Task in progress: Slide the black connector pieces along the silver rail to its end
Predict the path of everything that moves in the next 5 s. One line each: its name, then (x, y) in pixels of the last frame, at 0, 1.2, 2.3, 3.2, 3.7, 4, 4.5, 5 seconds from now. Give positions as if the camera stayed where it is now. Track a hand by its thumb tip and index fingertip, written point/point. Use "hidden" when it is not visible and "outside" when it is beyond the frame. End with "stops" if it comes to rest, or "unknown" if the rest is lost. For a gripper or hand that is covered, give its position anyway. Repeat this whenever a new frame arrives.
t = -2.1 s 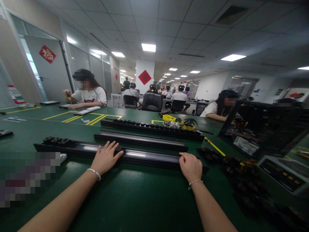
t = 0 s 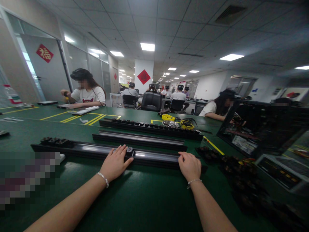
black connector piece: (130, 151) (134, 152) (137, 152) (140, 153) (143, 154) (144, 154) stops
left hand: (132, 158)/(128, 148) (136, 163)/(133, 150) (134, 164)/(134, 153) (136, 167)/(139, 156) (138, 168)/(141, 156) stops
right hand: (182, 156)/(178, 153) (182, 157)/(179, 153) (176, 157)/(173, 152) (149, 170)/(143, 157) (150, 169)/(145, 157) (150, 169)/(146, 157) (152, 168)/(147, 157) (154, 168)/(148, 158)

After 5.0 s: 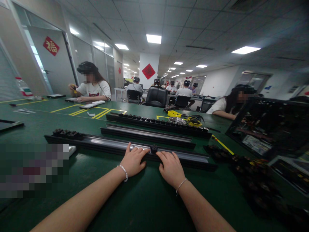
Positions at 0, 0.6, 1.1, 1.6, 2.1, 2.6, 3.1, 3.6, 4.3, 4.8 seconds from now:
black connector piece: (154, 150) (155, 149) (156, 150) (158, 150) (158, 150) (158, 150) (160, 150) (161, 151) stops
right hand: (162, 164)/(156, 153) (164, 163)/(157, 154) (164, 162)/(158, 154) (165, 161)/(159, 154) (166, 161)/(160, 155) (166, 161)/(160, 155) (167, 161)/(162, 156) (167, 160)/(163, 157) (166, 160)/(164, 158) (166, 159)/(166, 158)

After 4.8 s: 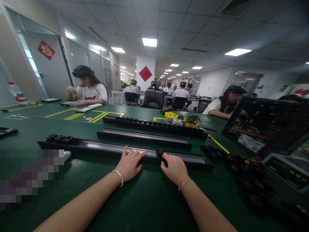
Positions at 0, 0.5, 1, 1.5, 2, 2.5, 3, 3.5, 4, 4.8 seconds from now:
black connector piece: (160, 153) (160, 153) (160, 153) (161, 153) (162, 153) (165, 153) (167, 154) (168, 154) stops
right hand: (163, 161)/(163, 160) (163, 161)/(163, 160) (163, 161)/(163, 160) (164, 161)/(164, 161) (164, 160)/(165, 161) (166, 158)/(168, 162) (164, 154)/(166, 149) (165, 154)/(166, 151) (167, 154)/(167, 152) (168, 155)/(168, 153)

